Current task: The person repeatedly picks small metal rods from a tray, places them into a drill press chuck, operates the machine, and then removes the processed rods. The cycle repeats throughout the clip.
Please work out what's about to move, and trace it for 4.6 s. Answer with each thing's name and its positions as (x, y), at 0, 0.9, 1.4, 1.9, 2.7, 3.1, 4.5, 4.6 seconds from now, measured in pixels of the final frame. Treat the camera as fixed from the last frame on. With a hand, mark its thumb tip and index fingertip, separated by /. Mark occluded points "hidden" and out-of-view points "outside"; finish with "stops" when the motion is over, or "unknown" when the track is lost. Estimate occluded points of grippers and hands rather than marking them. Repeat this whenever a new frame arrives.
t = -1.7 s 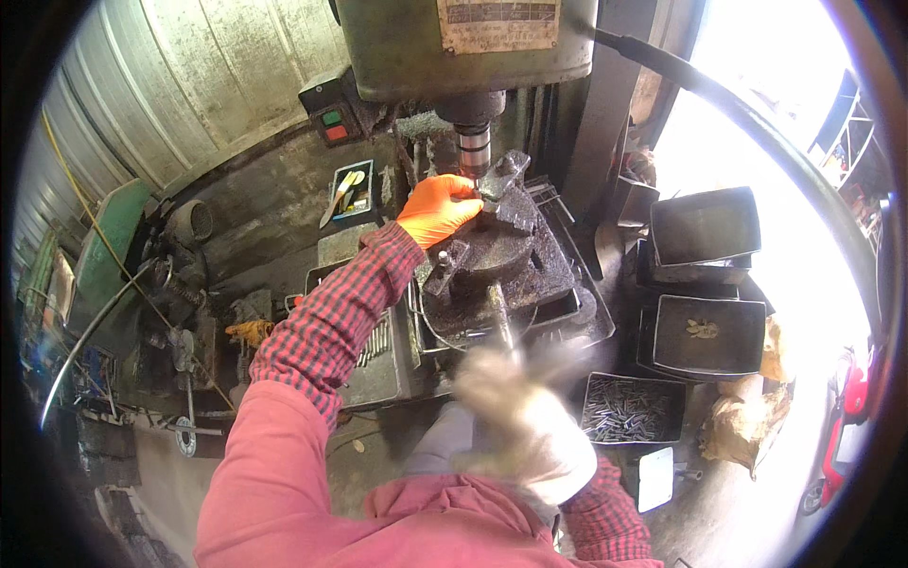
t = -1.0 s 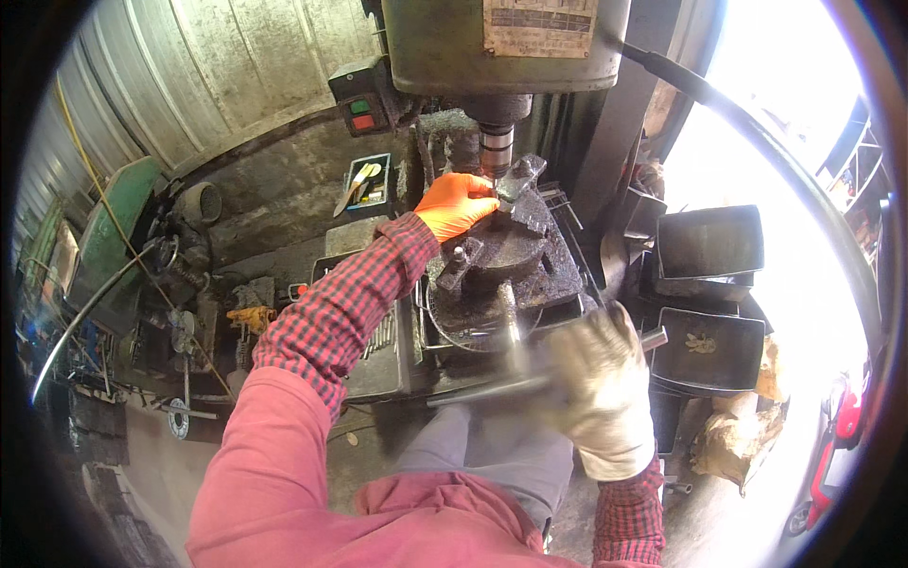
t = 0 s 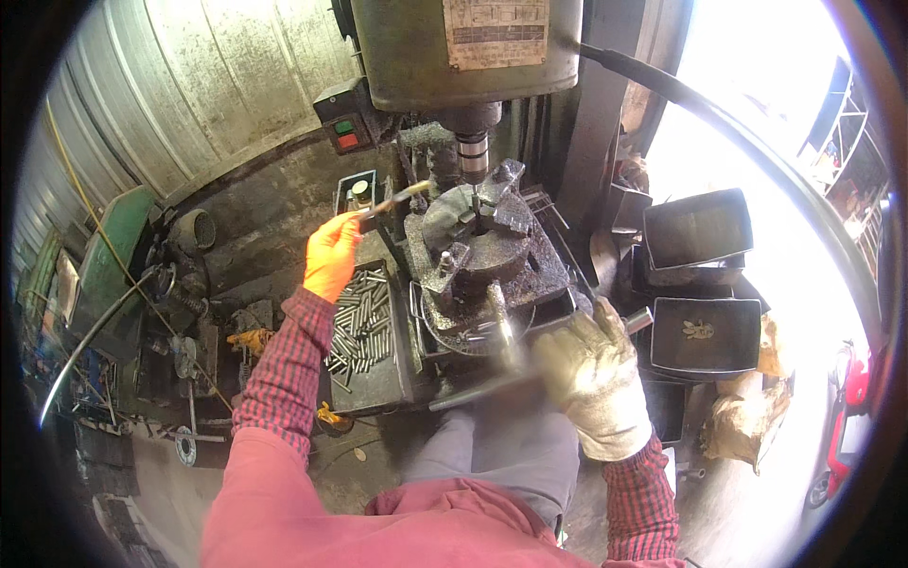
wooden-handled brush: (390, 202) (343, 203) stops
long drill press feed lever: (794, 177) (794, 177) (792, 216) (786, 258) (754, 265) (748, 286) (726, 293) (729, 301)
left hand: (354, 223)/(360, 215) (324, 219)/(326, 219) (338, 228)/(306, 220) (352, 441)/(354, 439) (346, 478)/(351, 489) (350, 472)/(356, 483) unknown
right hand: (559, 370)/(555, 344) (686, 323)/(697, 291) unknown

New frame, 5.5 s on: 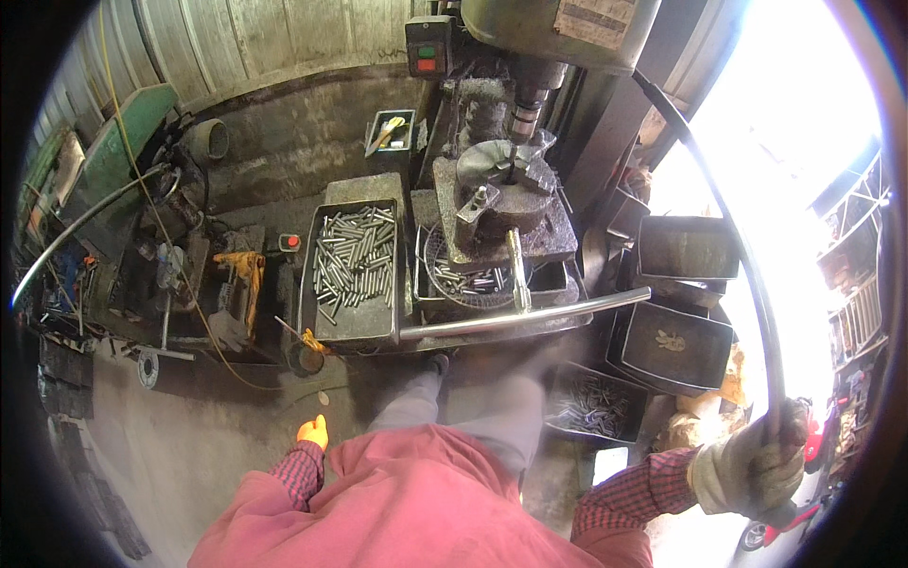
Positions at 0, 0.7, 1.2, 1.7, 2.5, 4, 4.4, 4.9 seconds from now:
steel T-handle chuck wrench: (524, 317) (524, 317) (524, 317) (524, 317) (524, 317) (521, 337) (519, 322) (518, 320)
long drill press feed lever: (741, 234) (751, 233) (770, 231) (783, 233) (806, 198) (761, 148) stops
small metal rod: hidden hidden hidden hidden hidden (326, 258) (335, 232) (462, 148)
left hand: (319, 415)/(322, 428) (319, 416)/(323, 429) (319, 415)/(321, 430) (318, 410)/(320, 425) (314, 409)/(317, 423) (341, 279)/(339, 275) (352, 249)/(344, 240) (472, 156)/(469, 148)
right hand: (792, 417)/(784, 446) (798, 431)/(793, 455) (816, 407)/(813, 433) (834, 393)/(847, 414) (826, 409)/(827, 357) (547, 336)/(555, 317) (556, 327)/(559, 318) (550, 339)/(548, 334)

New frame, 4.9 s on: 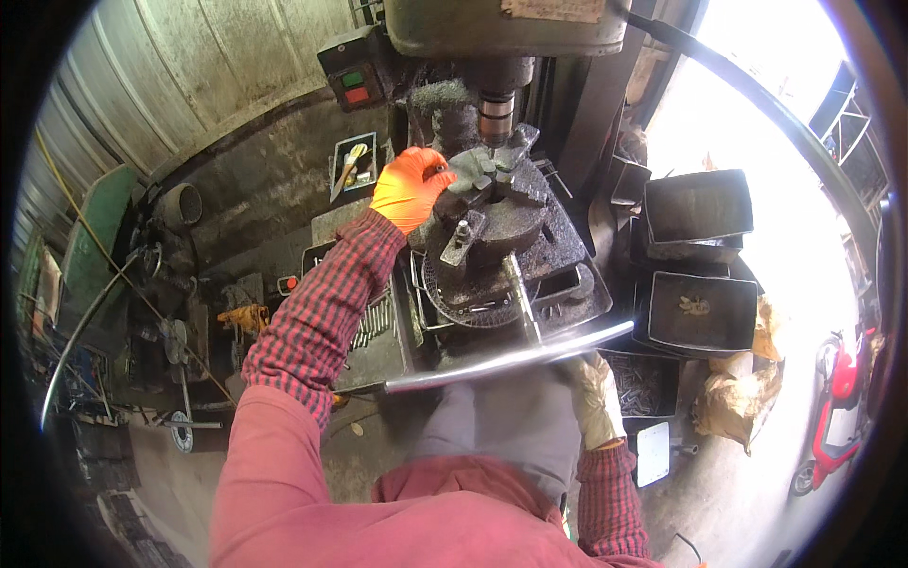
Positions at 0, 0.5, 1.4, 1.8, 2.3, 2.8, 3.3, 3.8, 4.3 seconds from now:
small metal rod: (433, 169) (462, 163) (488, 160) (491, 162) (493, 170) stops
left hand: (447, 176)/(441, 167) (458, 159)/(460, 155) (488, 167)/(485, 163) (494, 172)/(487, 167) (495, 179)/(482, 171) (496, 180)/(483, 171) (491, 179)/(479, 156) (329, 190)/(307, 180) (327, 187)/(320, 181)
right hand: (569, 360)/(567, 350) (588, 372)/(584, 357) (535, 356)/(548, 330) (606, 306)/(624, 280) (602, 310)/(611, 276) (457, 389)/(458, 383) (564, 334)/(589, 307) (649, 271)/(649, 292) (643, 273)/(639, 297)

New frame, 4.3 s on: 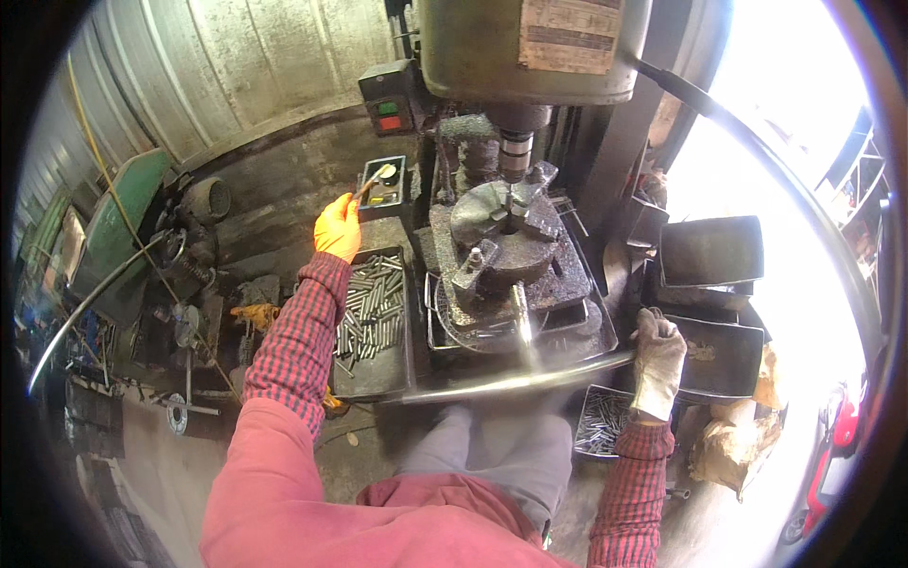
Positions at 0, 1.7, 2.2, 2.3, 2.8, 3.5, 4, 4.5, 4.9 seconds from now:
long drill press feed lever: (806, 195) (806, 195) (834, 295) (816, 308) (786, 293) (768, 308) (759, 312) (757, 326) (757, 335)
left hand: (354, 202)/(348, 195) (356, 191)/(348, 181) (355, 301)/(342, 282) (356, 354)/(352, 340) (347, 461)/(346, 465) (347, 464)/(344, 469) (341, 468)/(335, 472) stops
right hand: (644, 312)/(639, 335) (828, 355)/(813, 317) unknown

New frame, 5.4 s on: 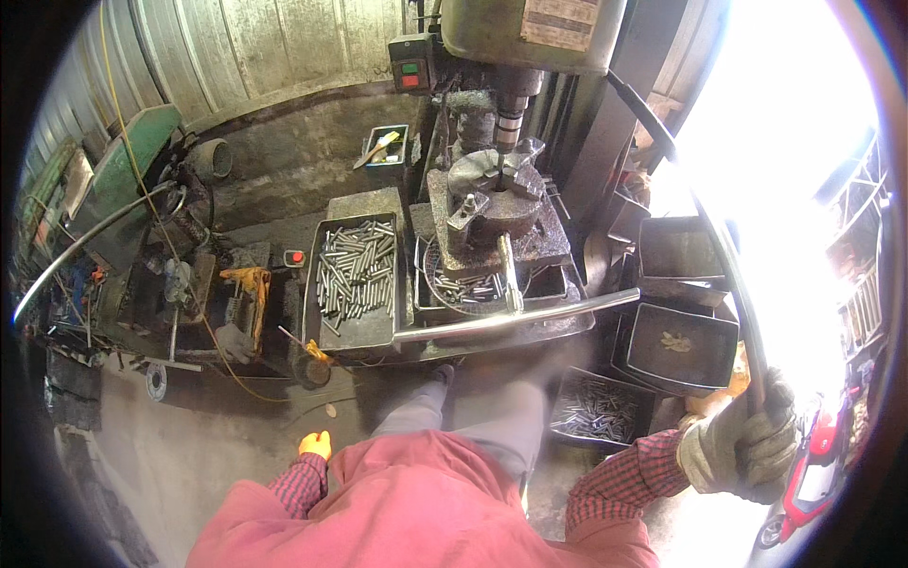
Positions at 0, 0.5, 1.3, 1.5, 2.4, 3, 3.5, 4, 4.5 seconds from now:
long drill press feed lever: (721, 241) (725, 228) (732, 232) (733, 235) (745, 236) (737, 246) (753, 246) (759, 245) (760, 234)
orange air blow gun: (314, 349) (314, 349) (314, 349) (308, 324) (433, 215) (354, 244) (307, 318) (304, 344) (309, 350)
left hand: (325, 432)/(321, 438) (329, 435)/(325, 442) (327, 351)/(301, 329) (318, 323)/(306, 302) (443, 228)/(425, 219) (368, 254)/(356, 240) (319, 316)/(309, 309) (321, 346)/(293, 332) (335, 421)/(309, 418)
right hand: (772, 388)/(763, 414) (786, 390)/(783, 414) (799, 425)/(788, 423) (802, 456)/(795, 441) (815, 451)/(806, 430) (798, 461)/(775, 458) (804, 459)/(790, 455) (817, 451)/(812, 434) (828, 366)/(814, 404)

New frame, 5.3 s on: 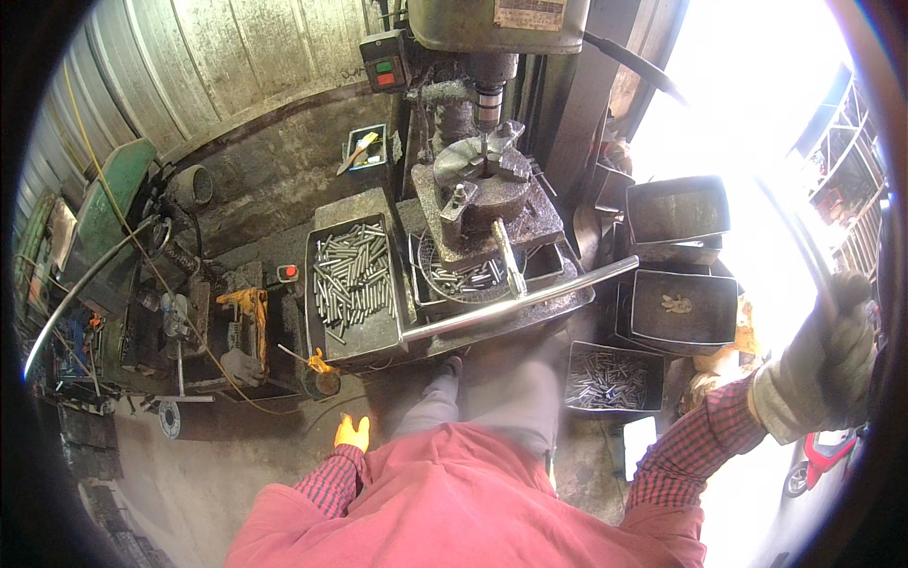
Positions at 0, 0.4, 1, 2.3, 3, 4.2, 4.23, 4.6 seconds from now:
steel T-handle chuck wrench: (521, 301) (521, 301) (523, 299) (514, 319) (507, 325) (507, 319) (508, 311) (515, 279)
long drill press feed lever: (766, 187) (772, 175) (738, 115) stops
small metal rod: (484, 159) (484, 159) (484, 159) (482, 147) (406, 134) (482, 146) stops
left hand: (366, 420)/(348, 417) (364, 422)/(349, 418) (442, 181)/(432, 171) (482, 161)/(479, 160) (403, 146)/(401, 145) (480, 163)/(478, 159) stops
right hand: (848, 300)/(864, 327) (867, 353)/(878, 282) (658, 275)/(624, 258) (465, 363)/(453, 310) (545, 379)/(549, 349) (508, 327)/(527, 299) (498, 322)/(514, 297) (499, 357)/(517, 263)

